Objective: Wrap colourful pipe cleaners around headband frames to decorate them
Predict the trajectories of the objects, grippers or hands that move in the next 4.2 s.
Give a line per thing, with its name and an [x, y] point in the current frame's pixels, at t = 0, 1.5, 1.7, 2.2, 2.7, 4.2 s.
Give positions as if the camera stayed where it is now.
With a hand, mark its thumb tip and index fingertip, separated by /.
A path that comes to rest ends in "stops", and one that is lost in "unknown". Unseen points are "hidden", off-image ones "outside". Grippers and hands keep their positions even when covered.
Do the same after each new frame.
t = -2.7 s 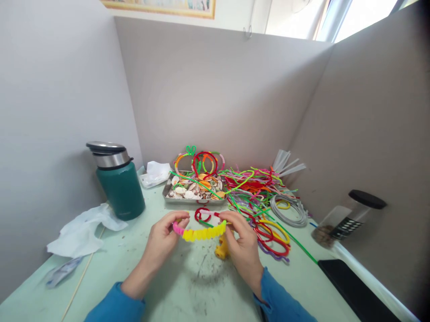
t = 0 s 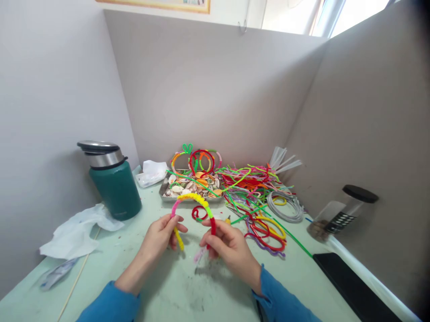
multicoloured pipe-cleaner-wrapped headband: [193, 198] [187, 196] [193, 193] [197, 187] [201, 184] [196, 198]
left hand: [183, 215]/[184, 221] [174, 212]/[177, 219] [177, 212]/[181, 219] [178, 213]/[180, 213] [191, 221]/[191, 220] [185, 218]/[184, 220]
right hand: [208, 236]/[202, 226] [206, 237]/[201, 231] [214, 226]/[209, 223] [219, 221]/[217, 219] [220, 217]/[219, 216] [218, 222]/[214, 222]

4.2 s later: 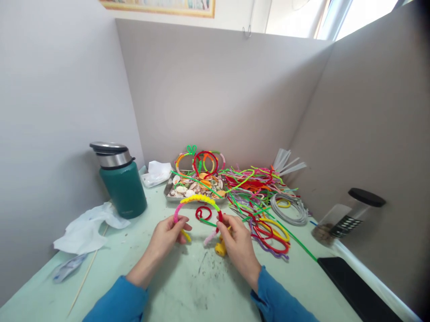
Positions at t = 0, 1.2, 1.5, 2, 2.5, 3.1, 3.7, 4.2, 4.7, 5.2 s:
multicoloured pipe-cleaner-wrapped headband: [200, 199] [201, 201] [201, 202] [200, 203] [200, 204] [210, 186] [202, 144] [200, 152] stops
green pipe cleaner: [197, 182] [197, 182] [197, 182] [197, 182] [197, 182] [197, 182] [197, 182] [197, 182] [186, 176] [260, 177]
right hand: [221, 222]/[217, 222] [222, 221]/[220, 221] [222, 221]/[221, 218] [222, 221]/[219, 222] [222, 221]/[220, 222] [231, 206]/[231, 213] [215, 160]/[214, 164] [208, 172]/[211, 173] [209, 183]/[208, 184] [267, 190]/[264, 193]

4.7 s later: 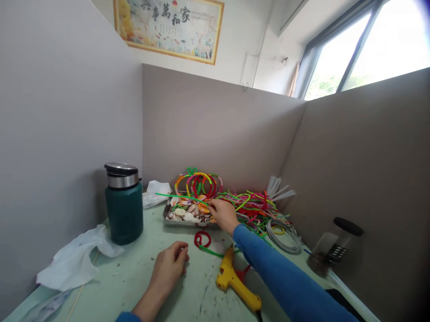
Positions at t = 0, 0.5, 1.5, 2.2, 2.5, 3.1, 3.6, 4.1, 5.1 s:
yellow hot glue gun: [234, 279] [234, 279] [234, 279] [246, 271] [237, 265] [198, 305] outside outside [120, 276]
green pipe cleaner: [188, 199] [258, 203] [246, 203] hidden hidden hidden hidden hidden hidden
left hand: [188, 247]/[190, 249] [189, 250]/[190, 250] [191, 252]/[191, 256] [192, 254]/[191, 256] [209, 265]/[209, 268] outside/[203, 313] outside outside [209, 257]/[214, 247]
right hand: [211, 207]/[210, 208] [265, 216]/[263, 220] [252, 212]/[250, 212] [244, 283]/[242, 290] [234, 267]/[219, 277] [201, 318]/outside outside outside [217, 281]/[216, 287]

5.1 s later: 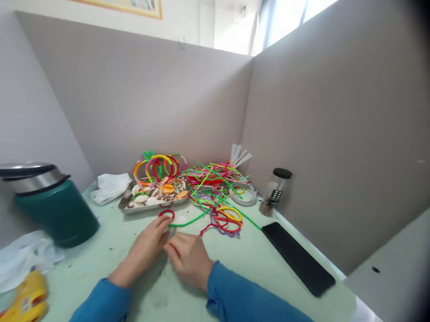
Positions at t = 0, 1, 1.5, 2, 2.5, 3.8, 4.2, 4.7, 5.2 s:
green pipe cleaner: [190, 222] [184, 210] [185, 205] [185, 207] [188, 202] [196, 201] [195, 205] [192, 208] [192, 210]
bunch of purple and red pipe cleaners: [222, 227] [214, 180] hidden hidden hidden hidden hidden hidden hidden
left hand: [166, 232]/[173, 222] [161, 237]/[172, 231] [159, 238]/[171, 230] [161, 236]/[172, 231] [164, 236]/[175, 233] [174, 228]/[174, 239] [177, 229]/[178, 238] stops
right hand: [167, 250]/[169, 254] [217, 184]/[214, 177] [214, 204]/[218, 204] [218, 188]/[218, 189] [189, 208]/[191, 214] [191, 209]/[190, 215] [180, 220]/[183, 228] [179, 224]/[180, 231] [178, 232]/[174, 232]

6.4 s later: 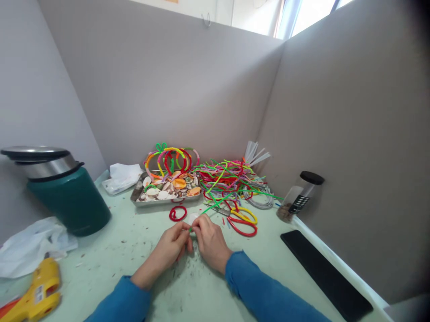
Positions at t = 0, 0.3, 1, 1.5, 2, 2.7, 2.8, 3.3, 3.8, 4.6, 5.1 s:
green pipe cleaner: [210, 208] [209, 209] [209, 209] [210, 207] [206, 214] [204, 217] stops
curled red pipe cleaner: [178, 213] [178, 213] [178, 213] [178, 213] [174, 212] [196, 226] [196, 220] [193, 221] [188, 222] [190, 221] [192, 219]
left hand: [192, 229]/[192, 233] [190, 228]/[190, 230] [191, 229]/[191, 233] [192, 229]/[192, 234] [172, 222]/[179, 221] [182, 224]/[188, 220] [181, 223]/[184, 218] [192, 226]/[193, 221] [171, 214]/[173, 211] [168, 213]/[169, 214] [168, 213]/[169, 216]
right hand: [196, 228]/[193, 229] [203, 219]/[199, 225] [195, 229]/[192, 231] [199, 217]/[200, 231] [211, 203]/[213, 215] [203, 210]/[199, 216] [204, 209]/[200, 216] [201, 212]/[196, 220] [210, 207]/[206, 210] [215, 205]/[212, 208] [218, 203]/[217, 206]

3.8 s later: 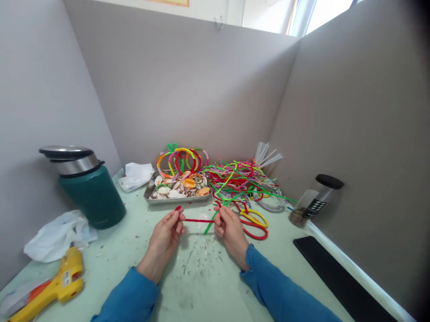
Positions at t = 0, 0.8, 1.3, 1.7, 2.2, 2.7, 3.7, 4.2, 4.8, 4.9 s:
curled red pipe cleaner: [199, 221] [200, 220] [202, 218] [203, 216] [202, 216] [205, 224] [195, 208] [192, 214] [209, 215] [201, 217]
left hand: [182, 212]/[183, 210] [179, 211]/[180, 212] [180, 211]/[180, 214] [176, 210]/[178, 210] [173, 212]/[176, 209] [170, 212]/[166, 206] [192, 228]/[199, 226] [195, 226]/[200, 223] [191, 223]/[194, 220] [193, 225]/[196, 222]
right hand: [220, 207]/[216, 210] [225, 206]/[221, 208] [228, 204]/[227, 206] [231, 203]/[233, 205] [231, 203]/[233, 206] [228, 204]/[231, 205] [207, 223]/[207, 227] [207, 217]/[209, 225] [230, 201]/[228, 205] [222, 207]/[217, 206]

